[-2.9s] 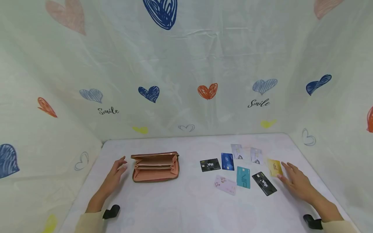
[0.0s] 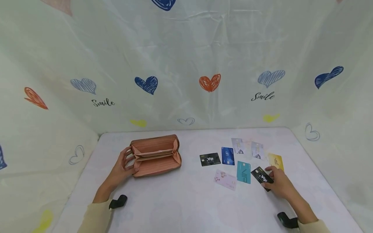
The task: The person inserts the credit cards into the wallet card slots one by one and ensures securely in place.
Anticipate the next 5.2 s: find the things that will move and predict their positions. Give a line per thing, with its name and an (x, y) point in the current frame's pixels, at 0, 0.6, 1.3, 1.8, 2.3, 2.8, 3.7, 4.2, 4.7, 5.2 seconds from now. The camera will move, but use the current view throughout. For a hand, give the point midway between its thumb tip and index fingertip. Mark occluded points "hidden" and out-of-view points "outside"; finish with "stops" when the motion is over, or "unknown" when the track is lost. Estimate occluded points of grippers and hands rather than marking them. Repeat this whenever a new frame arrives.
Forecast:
black VIP card: (263, 178) (262, 177) (265, 174) (242, 170) (212, 166) (189, 154) (160, 139) (150, 138) (146, 141) (144, 143)
right hand: (265, 178) (266, 180) (270, 172) (245, 168) (215, 164) (190, 151) (161, 137) (150, 136) (144, 138) (141, 141)

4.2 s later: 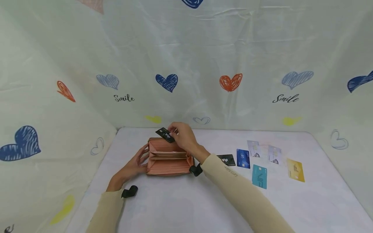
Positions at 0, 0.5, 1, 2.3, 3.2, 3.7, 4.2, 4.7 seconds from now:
black VIP card: (166, 135) (162, 138) (160, 140) (160, 141) stops
right hand: (166, 133) (161, 135) (157, 138) (158, 139) (152, 148) (181, 147) (228, 155) (244, 160)

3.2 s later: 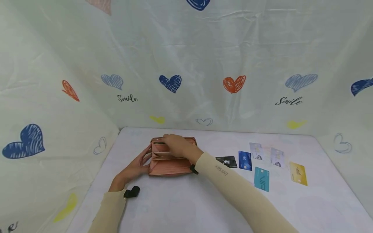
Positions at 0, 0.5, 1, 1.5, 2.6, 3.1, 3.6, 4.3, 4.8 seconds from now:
right hand: (154, 148) (184, 148) (230, 157) (246, 162) (276, 166) (289, 170) (299, 173) (306, 178) (303, 176)

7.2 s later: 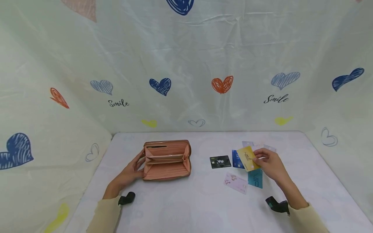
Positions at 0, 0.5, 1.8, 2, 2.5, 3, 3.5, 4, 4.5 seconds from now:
gold yellow card: (248, 159) (230, 157) (197, 147) (193, 145) (189, 142) (182, 138) (179, 139) (178, 141) (176, 143)
right hand: (254, 158) (235, 157) (200, 146) (196, 144) (192, 141) (184, 138) (182, 138) (181, 138) (177, 142)

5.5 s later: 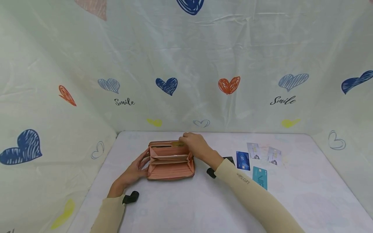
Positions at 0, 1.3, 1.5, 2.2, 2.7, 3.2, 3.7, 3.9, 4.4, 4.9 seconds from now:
right hand: (180, 144) (181, 150) (179, 150) (208, 159) (236, 167) (258, 172) (265, 175) (265, 177) (260, 174) (258, 174)

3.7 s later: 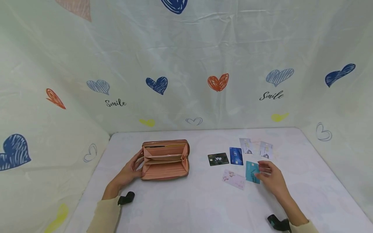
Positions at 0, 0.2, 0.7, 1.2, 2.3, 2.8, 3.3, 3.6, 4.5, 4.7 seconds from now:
teal VIP card: (252, 172) (253, 172) (252, 171) (251, 170) (251, 170) (252, 168) (252, 166) (249, 163) (220, 160) (216, 158)
right hand: (257, 170) (258, 171) (253, 169) (251, 169) (251, 171) (256, 167) (259, 165) (255, 163) (226, 160) (220, 158)

